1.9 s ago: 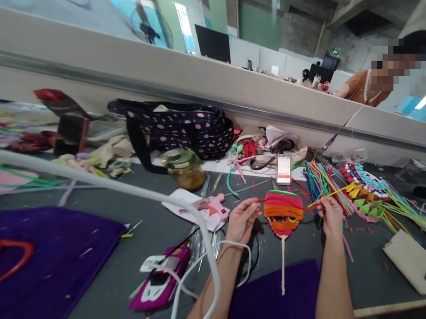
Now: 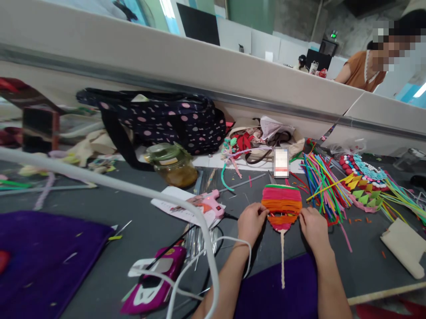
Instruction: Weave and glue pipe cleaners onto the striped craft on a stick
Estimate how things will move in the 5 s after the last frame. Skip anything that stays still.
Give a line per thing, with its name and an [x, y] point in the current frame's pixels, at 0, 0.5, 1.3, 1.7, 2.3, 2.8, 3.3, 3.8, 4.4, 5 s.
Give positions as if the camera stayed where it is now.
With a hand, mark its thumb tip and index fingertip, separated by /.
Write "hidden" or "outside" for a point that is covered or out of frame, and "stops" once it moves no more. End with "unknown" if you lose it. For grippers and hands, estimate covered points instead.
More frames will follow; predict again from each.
red pipe cleaner: [285, 213] [286, 204] [282, 211] [284, 214] [283, 212] [281, 212] [279, 212] [282, 206] [282, 208] [282, 213]
right hand: [303, 214]/[300, 217] [303, 195]/[303, 197] [300, 211]/[296, 210] [300, 212]/[302, 212] [298, 211]/[302, 208] [296, 210]/[302, 208] [293, 214]/[292, 212] [299, 208]/[298, 208] [302, 209]/[299, 209] [300, 213]/[298, 215]

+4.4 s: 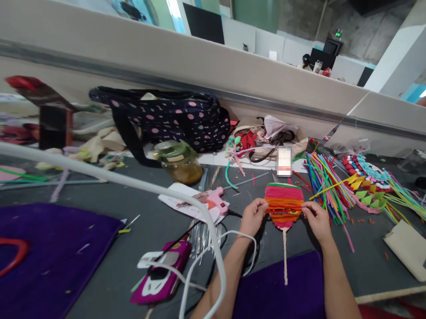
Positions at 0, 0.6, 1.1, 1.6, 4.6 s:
red pipe cleaner: [285, 206] [285, 211] [285, 211] [303, 215] [300, 225]
right hand: [304, 208]/[301, 208] [302, 211]/[301, 213] [301, 210]/[301, 213] [310, 203]/[310, 203] unknown

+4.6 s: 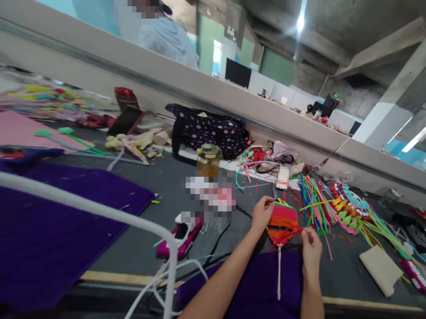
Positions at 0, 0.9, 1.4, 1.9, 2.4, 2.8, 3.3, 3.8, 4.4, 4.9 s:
striped craft on a stick: [282, 224] [281, 221] [282, 219] [282, 218] [283, 221] [286, 224] [287, 240] [279, 228] stops
red pipe cleaner: [290, 222] [288, 217] [282, 217] [295, 231] [293, 245] [311, 245] [290, 202] [311, 206] [301, 213] [304, 212]
left hand: [275, 204]/[276, 202] [282, 214]/[281, 219] [271, 205]/[270, 206] [282, 212]/[282, 215] [276, 206]/[275, 203] [262, 198]/[261, 196] [280, 227]/[283, 217] [274, 213]/[274, 207] [275, 207]/[274, 206] [274, 208]/[275, 207]

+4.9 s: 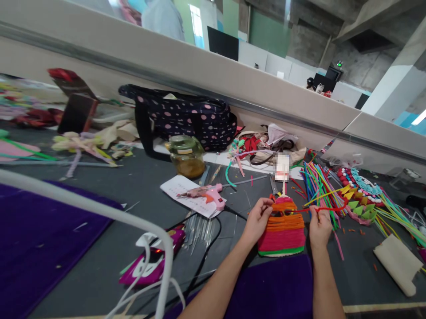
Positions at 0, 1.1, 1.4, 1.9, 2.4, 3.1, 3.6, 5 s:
striped craft on a stick: [282, 228] [283, 230] [283, 231] [282, 231] [280, 234] stops
red pipe cleaner: [309, 209] [301, 209] [301, 209] [304, 207] [298, 208] stops
left hand: [273, 208]/[273, 205] [276, 216]/[279, 212] [274, 216]/[277, 213] [272, 213]/[278, 214] [278, 213]/[278, 212] [279, 218]/[281, 218] [279, 218]/[280, 219] [282, 217]/[282, 215]
right hand: [311, 209]/[309, 209] [299, 209]/[298, 209] [298, 210]/[296, 208] [299, 210]/[296, 210] [290, 213]/[287, 213] [285, 214]/[283, 212] [286, 214]/[283, 213] [289, 213]/[286, 212]

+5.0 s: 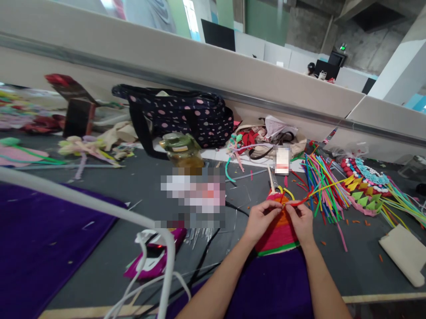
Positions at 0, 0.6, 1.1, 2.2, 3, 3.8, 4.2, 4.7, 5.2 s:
red pipe cleaner: [296, 203] [287, 193] [280, 195] [259, 191] [261, 193] [273, 192] [297, 208] [299, 200] [306, 199]
left hand: [281, 210]/[281, 209] [278, 212]/[283, 211] [276, 207]/[277, 210] [272, 204]/[268, 206] [274, 213]/[267, 213] [277, 207]/[271, 210] [287, 214]/[289, 215] [284, 208]/[285, 201] [276, 202]/[272, 200]
right hand: [288, 206]/[286, 205] [285, 210]/[283, 209] [294, 204]/[292, 208] [304, 202]/[301, 203] [304, 202]/[306, 205] [302, 201]/[302, 203] [291, 206]/[289, 205] [296, 203]/[292, 205] [307, 198]/[306, 203]

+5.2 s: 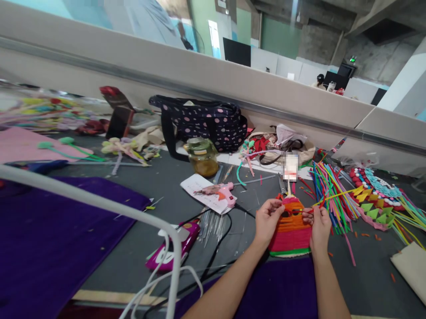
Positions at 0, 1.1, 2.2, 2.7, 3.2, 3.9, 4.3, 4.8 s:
red pipe cleaner: [314, 206] [317, 205] [296, 209] [294, 210] stops

